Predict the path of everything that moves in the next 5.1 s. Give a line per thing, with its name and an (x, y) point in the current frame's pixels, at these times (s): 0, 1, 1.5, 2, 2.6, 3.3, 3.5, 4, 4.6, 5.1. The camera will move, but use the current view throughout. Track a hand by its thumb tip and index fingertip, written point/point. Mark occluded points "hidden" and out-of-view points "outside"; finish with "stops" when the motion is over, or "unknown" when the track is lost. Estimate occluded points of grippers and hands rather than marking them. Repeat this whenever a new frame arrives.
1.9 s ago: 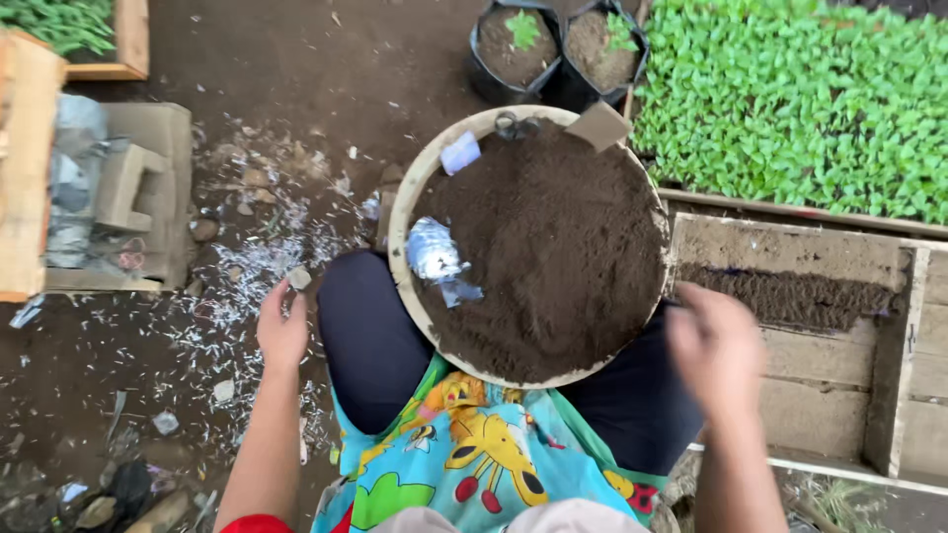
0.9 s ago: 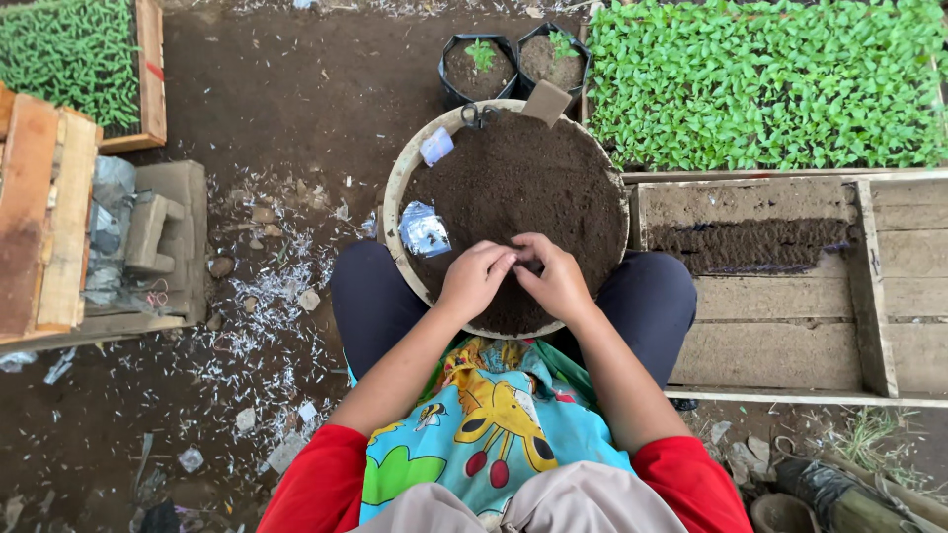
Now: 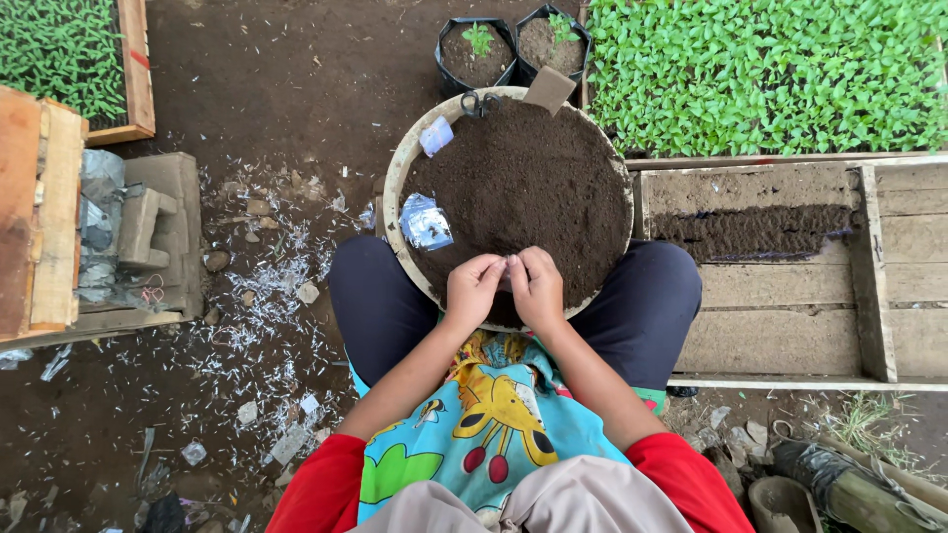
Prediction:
small plastic seedling bag: (507, 272) (510, 278) (509, 264) (505, 232) (501, 232) (496, 232) (496, 231) (498, 230) (520, 227) (756, 223)
left hand: (504, 262)/(512, 265) (500, 272)/(506, 269) (510, 263)/(504, 253) (492, 224)/(489, 229) (507, 222)/(510, 217) (495, 231)/(504, 224) (495, 224)/(502, 218) (499, 228)/(505, 221) (510, 230)/(517, 217) (527, 214)/(531, 194)
right hand: (514, 256)/(515, 274) (510, 288)/(505, 275) (509, 291)/(512, 272) (562, 250)/(587, 232) (567, 145)/(534, 134) (524, 190)/(535, 167) (516, 233)/(521, 218) (548, 169)/(529, 177) (520, 251)/(528, 198) (746, 228)/(763, 202)

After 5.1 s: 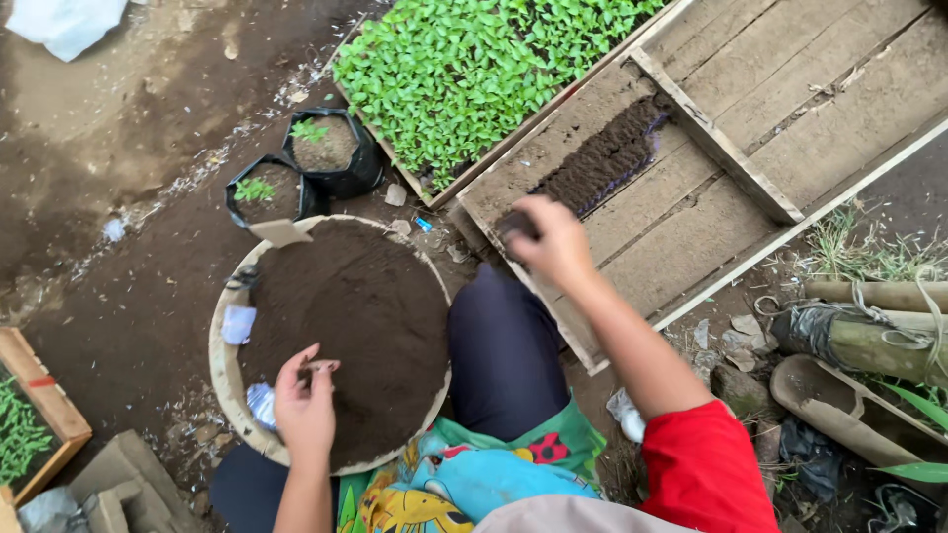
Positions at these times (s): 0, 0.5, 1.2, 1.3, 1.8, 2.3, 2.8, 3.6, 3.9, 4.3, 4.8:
small plastic seedling bag: (517, 230) (672, 136) hidden hidden hidden hidden hidden hidden hidden hidden hidden
small plastic seedling bag: hidden hidden hidden hidden (313, 417) (327, 391) (339, 399) (323, 422) (319, 392) (277, 408) (313, 404)
left hand: (321, 368)/(315, 348) (291, 398)/(278, 386) (294, 432)/(294, 414) (297, 439)/(301, 420) (293, 472)/(281, 453) (328, 431)/(286, 403) (342, 394)/(340, 396) (321, 427)/(304, 417) (304, 401)/(307, 382) (267, 417)/(277, 419) (296, 407)/(306, 396)
right hand: (514, 239)/(513, 206) (669, 144)/(681, 133) (453, 245)/(437, 222) (377, 351)/(353, 337) (346, 445)/(320, 433) (343, 386)/(328, 379) (351, 403)/(338, 394) (353, 429)/(347, 423) (342, 421)/(334, 394) (303, 399)/(267, 390) (341, 315)/(332, 304)

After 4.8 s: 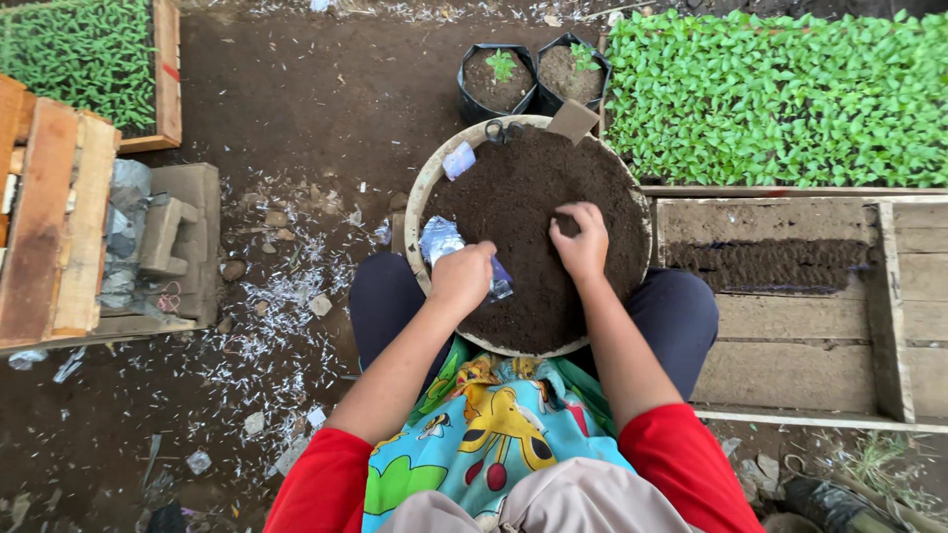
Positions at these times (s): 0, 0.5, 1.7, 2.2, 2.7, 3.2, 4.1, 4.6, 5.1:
small plastic seedling bag: (498, 271) (543, 268) (529, 259) (519, 256) (537, 251) (761, 264) (849, 282) hidden hidden
small plastic seedling bag: (499, 290) hidden hidden hidden hidden (497, 276) (522, 261) (549, 267) (519, 296)
left hand: (488, 262)/(492, 260) (536, 254)/(539, 254) (521, 257)/(525, 251) (519, 258)/(520, 245) (532, 251)/(541, 239) (494, 280)/(491, 260) (500, 257)/(500, 257) (521, 270)/(522, 265) (515, 297)/(516, 321)
right hand: (552, 221)/(556, 208) (611, 194)/(576, 189) (577, 234)/(577, 229) (539, 221)/(541, 225) (535, 268)/(539, 227) (743, 267)/(767, 247) (844, 279)/(862, 281) (555, 276)/(553, 259) (530, 288)/(523, 308)

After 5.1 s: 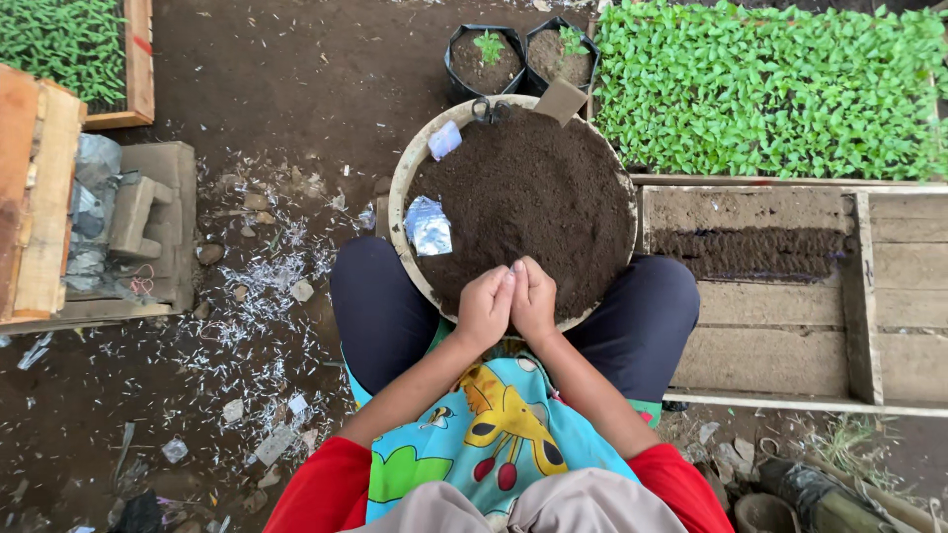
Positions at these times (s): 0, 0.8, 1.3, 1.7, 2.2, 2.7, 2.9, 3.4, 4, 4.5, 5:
small plastic seedling bag: (512, 271) (507, 287) (511, 276) (504, 235) (513, 233) (526, 238) (524, 238) (518, 237) (503, 230) (508, 229) (606, 247)
left hand: (508, 272)/(509, 297) (504, 280)/(497, 293) (518, 284)/(507, 258) (493, 234)/(489, 233) (501, 224)/(500, 225) (515, 231)/(510, 231) (504, 235)/(502, 239) (518, 226)/(523, 227) (508, 229)/(511, 222) (501, 232)/(509, 226) (536, 237)/(549, 224)
right hand: (523, 265)/(516, 285) (512, 294)/(513, 288) (506, 300)/(514, 285) (567, 285)/(591, 258) (585, 198)/(572, 181) (559, 153)/(533, 154) (550, 159)/(524, 170) (530, 212)/(537, 194) (547, 171)/(538, 177) (527, 254)/(529, 220) (588, 257)/(599, 223)

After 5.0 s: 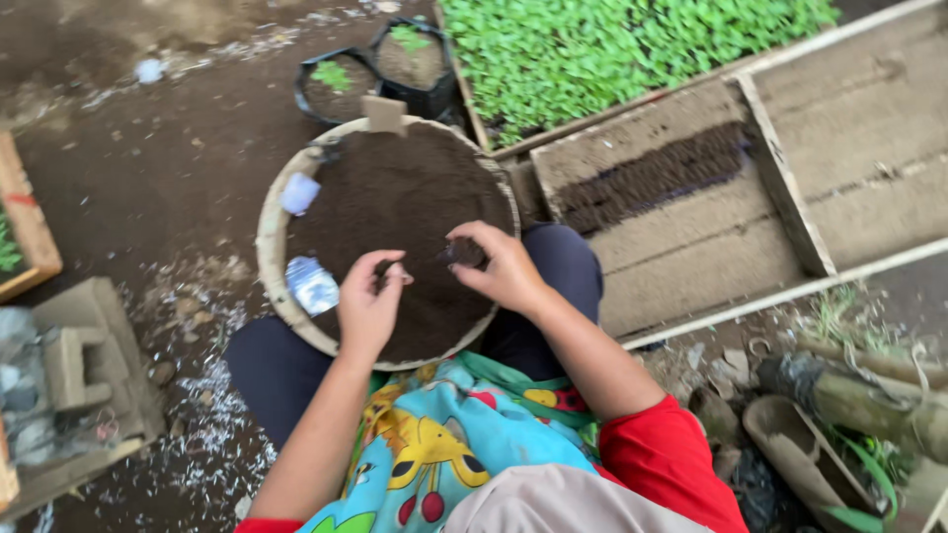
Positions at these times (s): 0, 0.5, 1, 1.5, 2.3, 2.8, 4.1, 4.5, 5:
small plastic seedling bag: (465, 253) (753, 177) (742, 160) hidden hidden hidden hidden hidden hidden
small plastic seedling bag: hidden hidden hidden hidden (356, 310) (388, 295) (385, 313) (381, 317) (318, 289)
small shiny plastic seedling bag: hidden hidden hidden hidden (303, 312) (279, 322) stops
left hand: (395, 270)/(401, 253) (398, 283)/(396, 259) (353, 293)/(349, 277) (349, 317)/(357, 290) (308, 355)/(306, 333) (372, 306)/(338, 267) (381, 316)/(380, 315) (372, 312)/(375, 312) (306, 290)/(298, 287)
right hand: (452, 269)/(447, 233) (742, 183)/(758, 169) (742, 162)/(747, 157) (681, 150)/(686, 129) (401, 330)/(383, 316) (403, 298)/(391, 276) (398, 316)/(381, 312) (387, 338)/(381, 329) (367, 311)/(336, 288)

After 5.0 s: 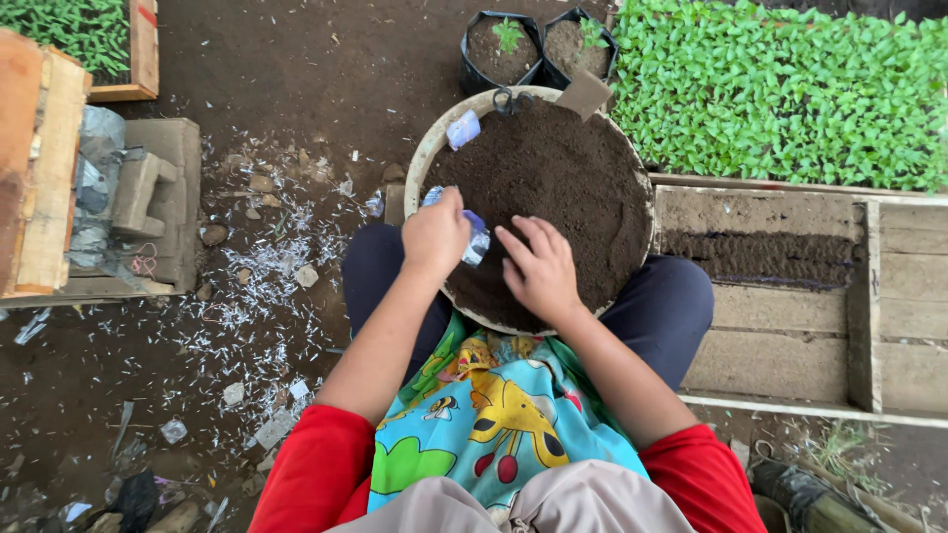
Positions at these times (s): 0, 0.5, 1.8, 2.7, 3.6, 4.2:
small plastic seedling bag: (472, 224) (484, 252) (531, 236) (515, 224) (651, 247) (887, 301)
left hand: (461, 220)/(456, 214) (470, 248)/(466, 253) (528, 235)/(534, 226) (520, 234)/(517, 218) (550, 237)/(556, 199) (659, 285)/(659, 251)
right hand: (508, 263)/(500, 230) (537, 187)/(538, 168) (565, 205)/(563, 198) (544, 177)/(540, 185) (630, 254)/(652, 221) (874, 303)/(898, 292)

